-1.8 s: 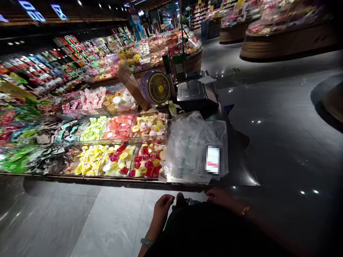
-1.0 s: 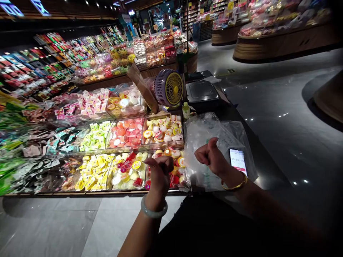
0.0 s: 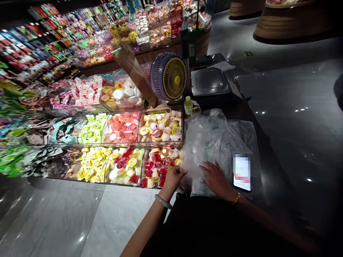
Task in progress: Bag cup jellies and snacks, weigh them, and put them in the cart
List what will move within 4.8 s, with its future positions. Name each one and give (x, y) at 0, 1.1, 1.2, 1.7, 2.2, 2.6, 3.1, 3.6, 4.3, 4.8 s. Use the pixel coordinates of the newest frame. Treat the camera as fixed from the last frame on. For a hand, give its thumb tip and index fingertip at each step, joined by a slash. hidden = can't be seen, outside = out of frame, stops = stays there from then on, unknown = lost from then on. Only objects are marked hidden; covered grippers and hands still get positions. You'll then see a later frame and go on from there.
clear plastic bag with green print: (196, 150) (121, 216) (108, 221) (83, 242) (68, 228) (82, 205) (75, 189) (89, 177) (82, 175) (87, 169)
red jelly cup: hidden hidden hidden hidden hidden hidden hidden (97, 150) (84, 160) (72, 170)
left hand: (188, 170)/(184, 175) (85, 249)/(99, 239) (70, 256)/(83, 248) outside (42, 233)/(53, 232) (51, 213)/(48, 216) (43, 201)/(47, 196) (60, 182)/(67, 177) (62, 177)/(68, 174) (61, 172)/(68, 166)
right hand: (204, 176)/(199, 166) (94, 252)/(104, 256) (83, 246)/(94, 250) (85, 212)/(87, 214) (63, 211)/(61, 208) (83, 194)/(89, 195) (112, 165)/(116, 163) (92, 154)/(100, 150) (114, 157)/(117, 156) (113, 162)/(117, 159)

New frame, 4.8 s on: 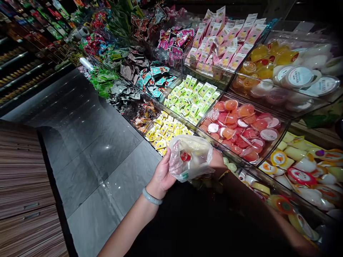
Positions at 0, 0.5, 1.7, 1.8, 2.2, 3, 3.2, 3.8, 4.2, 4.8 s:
red jelly cup: hidden hidden hidden hidden (216, 149) (184, 158) (185, 159) (188, 159) (188, 159) hidden
red jelly cup: hidden hidden hidden hidden hidden hidden hidden hidden (208, 152) (190, 161)
right hand: (202, 156)/(204, 153) (215, 152)/(219, 144) (204, 157)/(204, 158) (206, 158)/(204, 158) (223, 151)/(221, 148) (218, 159)/(212, 151) (220, 159)/(213, 150) (214, 159)/(214, 151) (203, 155)/(207, 143) (193, 160)/(193, 152)

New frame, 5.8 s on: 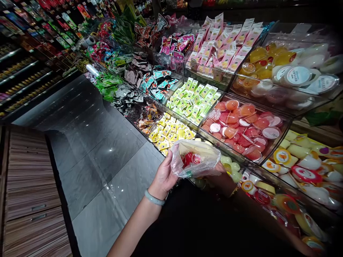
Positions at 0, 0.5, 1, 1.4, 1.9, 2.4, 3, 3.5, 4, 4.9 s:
clear plastic bag with green print: (195, 158) (194, 160) (183, 161) (191, 161) (191, 152) (191, 150) (185, 151) (194, 154) (201, 160) (190, 151)
red jelly cup: hidden (225, 153) (190, 162) (188, 161) hidden hidden hidden hidden hidden hidden
left hand: (171, 150)/(179, 145) (172, 151)/(179, 146) (172, 153)/(180, 148) (173, 153)/(180, 149) (165, 144)/(172, 136) (162, 144)/(170, 134) (165, 151)/(171, 142) (171, 152)/(178, 146) (181, 150)/(189, 146) (168, 148)/(173, 140)

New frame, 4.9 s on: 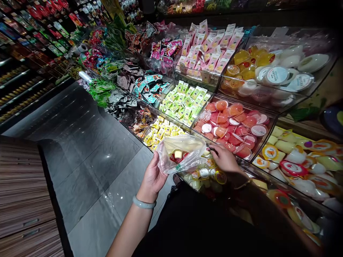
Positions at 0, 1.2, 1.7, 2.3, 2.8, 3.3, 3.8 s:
clear plastic bag with green print: (181, 153) (185, 157) (186, 158) (178, 160) (189, 157) stops
left hand: (158, 151)/(164, 143) (162, 153)/(170, 148) (162, 154)/(170, 148) (164, 154)/(174, 149) stops

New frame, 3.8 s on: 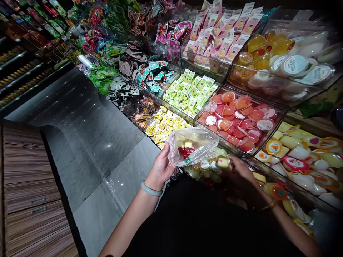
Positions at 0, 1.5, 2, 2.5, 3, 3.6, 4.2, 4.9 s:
clear plastic bag with green print: (191, 146) (190, 146) (190, 147) (191, 148) (187, 150) (192, 147) (191, 149) (181, 153)
pale yellow pudding cup: (223, 163) (184, 152) (185, 152) (185, 152) (184, 152) (185, 151) (184, 153) hidden
orange-yellow jelly cup: hidden (222, 160) (221, 162) (227, 150) (193, 146) (195, 149) (195, 151) hidden
left hand: (168, 142)/(176, 135) (169, 141)/(175, 135) (170, 142)/(177, 136) (170, 143)/(178, 138) (170, 143)/(179, 138) (169, 141)/(178, 137) (169, 145)/(177, 141) (171, 146)/(179, 142)
right hand: (223, 167)/(224, 157) (229, 147)/(226, 147) (221, 160)/(220, 159) (236, 156)/(230, 154) (200, 146)/(196, 145) (214, 156)/(212, 152) (211, 158)/(208, 153) (189, 153)/(187, 139)

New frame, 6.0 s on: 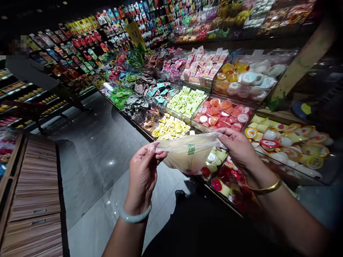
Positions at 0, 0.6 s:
clear plastic bag with green print: (189, 153) outside
left hand: (156, 146)/(157, 143) outside
right hand: (215, 135)/(213, 133) outside

